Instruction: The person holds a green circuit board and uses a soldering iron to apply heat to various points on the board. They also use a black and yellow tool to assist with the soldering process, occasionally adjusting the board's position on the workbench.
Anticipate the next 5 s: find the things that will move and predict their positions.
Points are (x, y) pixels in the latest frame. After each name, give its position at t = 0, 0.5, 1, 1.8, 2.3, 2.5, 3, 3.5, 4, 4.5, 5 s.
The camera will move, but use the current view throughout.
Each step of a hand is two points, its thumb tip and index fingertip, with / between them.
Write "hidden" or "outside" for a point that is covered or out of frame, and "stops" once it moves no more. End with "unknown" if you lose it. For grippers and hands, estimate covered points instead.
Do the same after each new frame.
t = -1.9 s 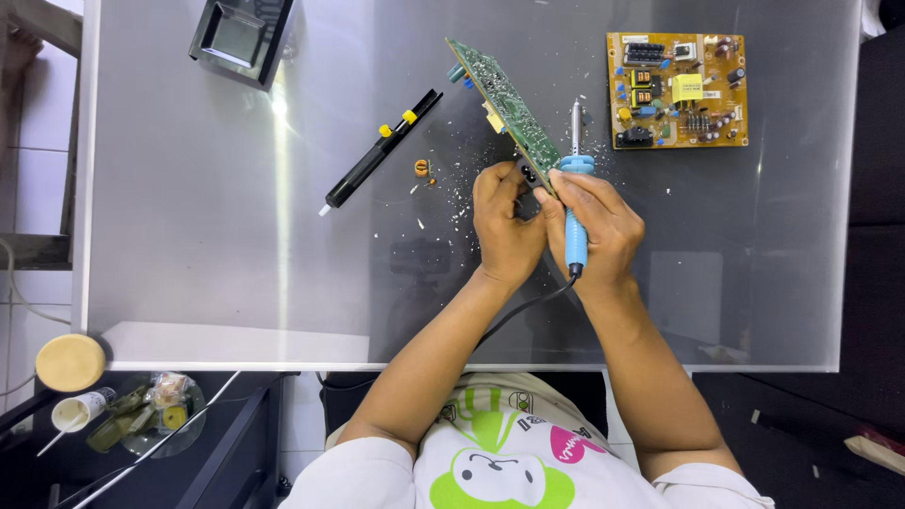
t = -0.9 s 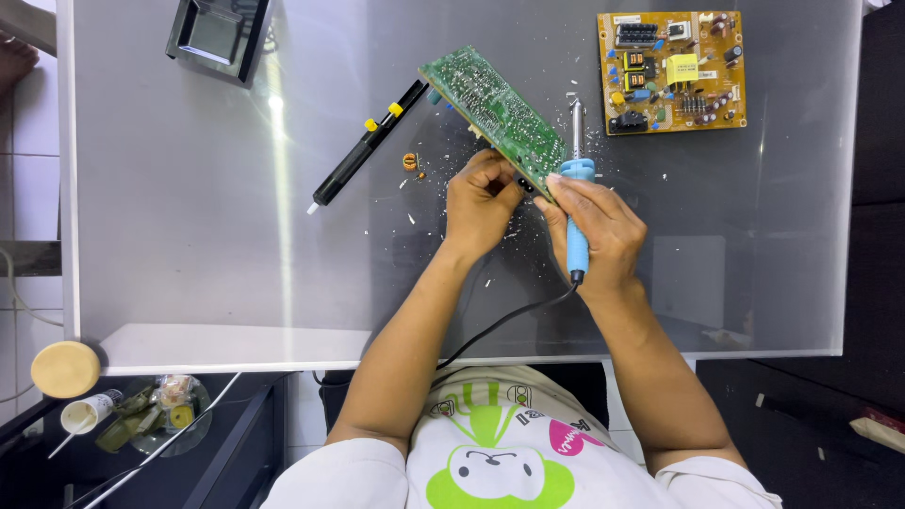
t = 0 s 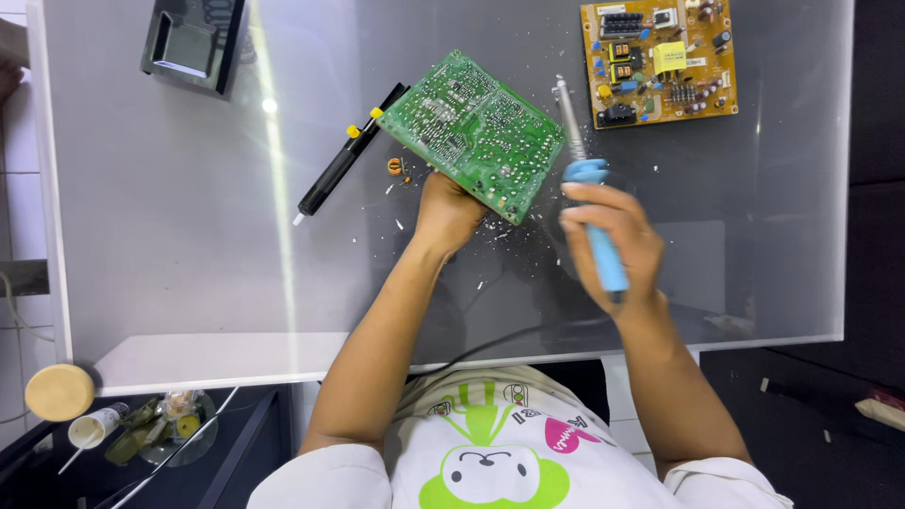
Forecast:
blue-handled soldering iron: (588, 184) (679, 209) (661, 208) (654, 215) (638, 268) (625, 279) (622, 279) (618, 282) (618, 280) (617, 276) (626, 267)
left hand: (499, 190)/(501, 182) (470, 203)/(467, 209) (465, 204)/(463, 208) (466, 206)/(456, 205) (481, 200)/(484, 208) (480, 203)/(483, 210) (483, 202)/(486, 210) (486, 204)/(491, 209) stops
right hand: (567, 218)/(566, 212) (774, 204)/(731, 196) (743, 193)/(705, 199) (735, 203)/(700, 206) (656, 277)/(661, 283) (635, 293)/(643, 299) (633, 298)/(639, 301) (626, 302)/(633, 304) (624, 294)/(629, 295) (632, 285)/(632, 285) (653, 277)/(648, 273)

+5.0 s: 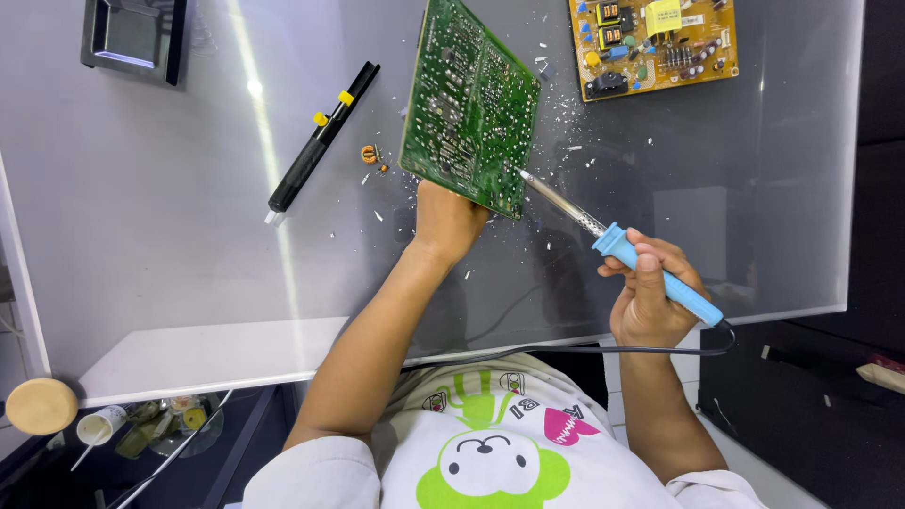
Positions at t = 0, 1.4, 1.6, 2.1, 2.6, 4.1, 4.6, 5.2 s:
green circuit board: (471, 105) (482, 107) (477, 108) (453, 107) stops
blue-handled soldering iron: (621, 247) (613, 251) (611, 252) (607, 244) (604, 240) (608, 218) (612, 222) (611, 225)
left hand: (477, 188)/(480, 193) (478, 185)/(482, 191) (476, 184)/(480, 190) (471, 182)/(474, 188) (467, 181)/(471, 188) stops
right hand: (649, 257)/(644, 253) (637, 261)/(635, 259) (635, 264)/(633, 260) (633, 258)/(626, 251) (631, 256)/(625, 247) (650, 231)/(633, 224) stops

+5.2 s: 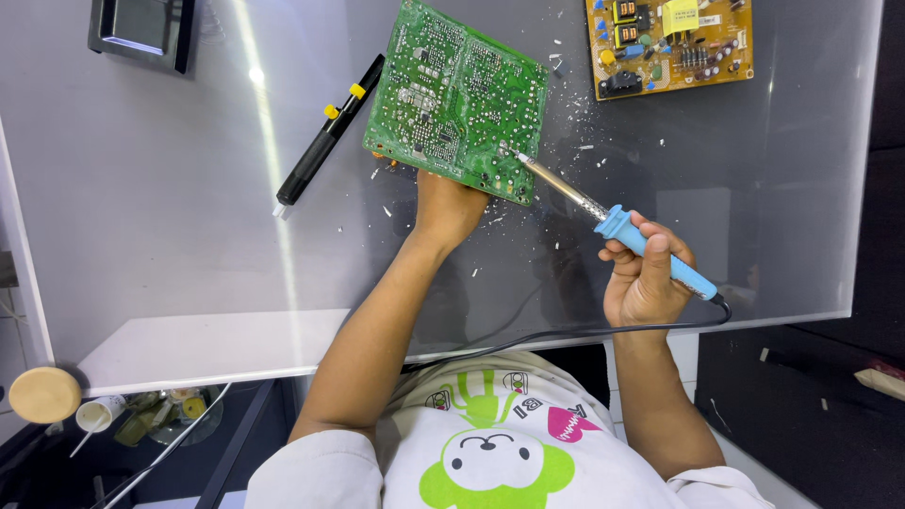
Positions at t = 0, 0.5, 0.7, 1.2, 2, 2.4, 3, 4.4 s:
green circuit board: (457, 103) (457, 103) (458, 102) (459, 102) (463, 100) (480, 101) (493, 101) (488, 106)
blue-handled soldering iron: (619, 228) (619, 228) (617, 230) (612, 233) (625, 226) (625, 234) (625, 238) (647, 211)
right hand: (661, 239)/(646, 232) (660, 242)/(645, 234) (657, 243)/(642, 236) (649, 248)/(634, 241) (660, 241)/(648, 233) (659, 246)/(648, 240) (660, 247)/(649, 243) (671, 205)/(661, 202)

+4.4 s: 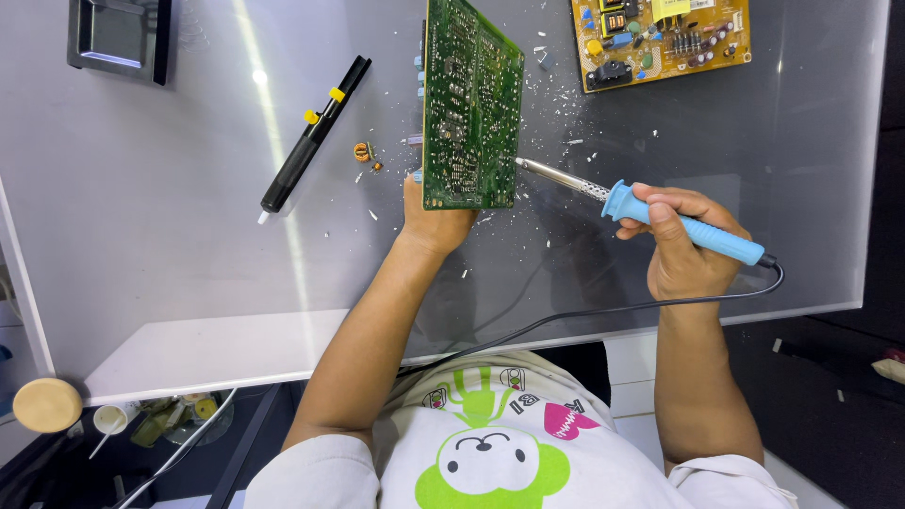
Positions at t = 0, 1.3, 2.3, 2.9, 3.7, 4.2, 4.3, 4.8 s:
green circuit board: (472, 103) (476, 98) (477, 97) (478, 99) (466, 99) (465, 102) (466, 102) (429, 101)
blue-handled soldering iron: (635, 208) (630, 199) (587, 244) (581, 245) (607, 232) (604, 230) (604, 230) (583, 236)
right hand: (658, 200)/(649, 198) (645, 183)/(641, 194) (581, 248)/(592, 252) (577, 251)/(586, 255) (626, 235)/(622, 234) (626, 233)/(623, 233) (629, 234)/(624, 233) (602, 257)/(603, 247)

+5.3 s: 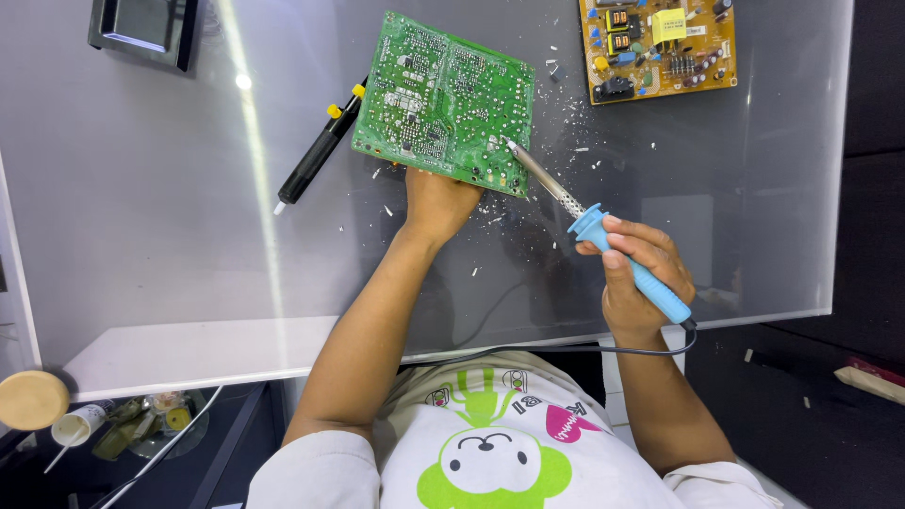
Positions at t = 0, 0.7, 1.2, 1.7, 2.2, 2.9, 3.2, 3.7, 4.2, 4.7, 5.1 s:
blue-handled soldering iron: (595, 230) (597, 231) (598, 231) (591, 237) (569, 253) stops
right hand: (608, 249)/(613, 240) (605, 250)/(612, 243) (605, 250)/(611, 242) (596, 256)/(604, 248) (565, 276)/(577, 267) stops

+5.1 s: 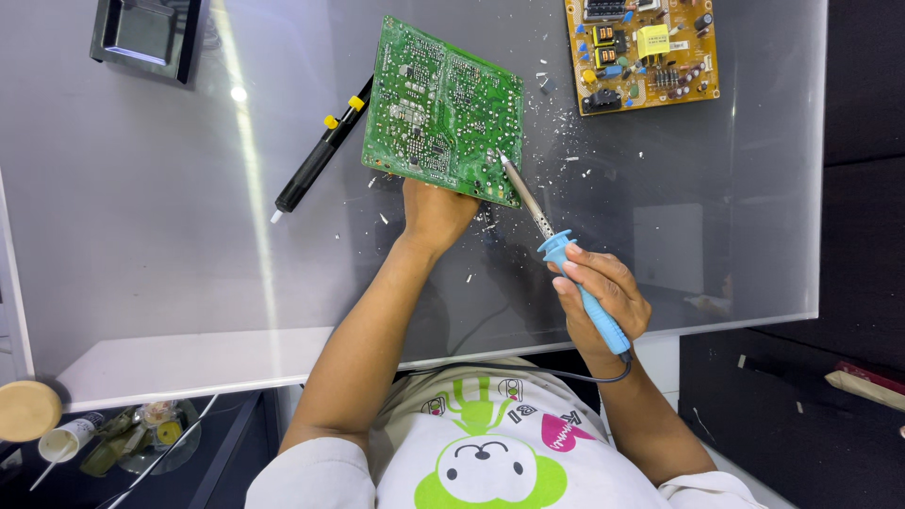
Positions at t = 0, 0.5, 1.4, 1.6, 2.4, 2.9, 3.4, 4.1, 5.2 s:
green circuit board: (443, 112) (449, 112) (444, 118) (439, 118) (445, 137) (447, 142) (452, 135) (481, 175) (512, 181)
blue-handled soldering iron: (561, 253) (566, 170) (590, 249) (594, 235) (651, 212) (682, 231) (679, 232) (590, 249) (557, 243)
left hand: (469, 172)/(469, 176) (470, 172)/(470, 176) (475, 176)/(475, 179) (471, 176)/(472, 180) (499, 199)/(506, 218) (499, 159)/(498, 135) (457, 55)/(432, 65) (466, 253)/(465, 244) (452, 239)/(444, 215)
right hand: (558, 275)/(568, 266) (504, 217)/(516, 199) (662, 288)/(614, 254) (671, 259)/(625, 235) (729, 230)/(688, 220) (760, 254)/(724, 247) (768, 257)/(725, 244) (623, 280)/(607, 269) (603, 306)/(577, 254)

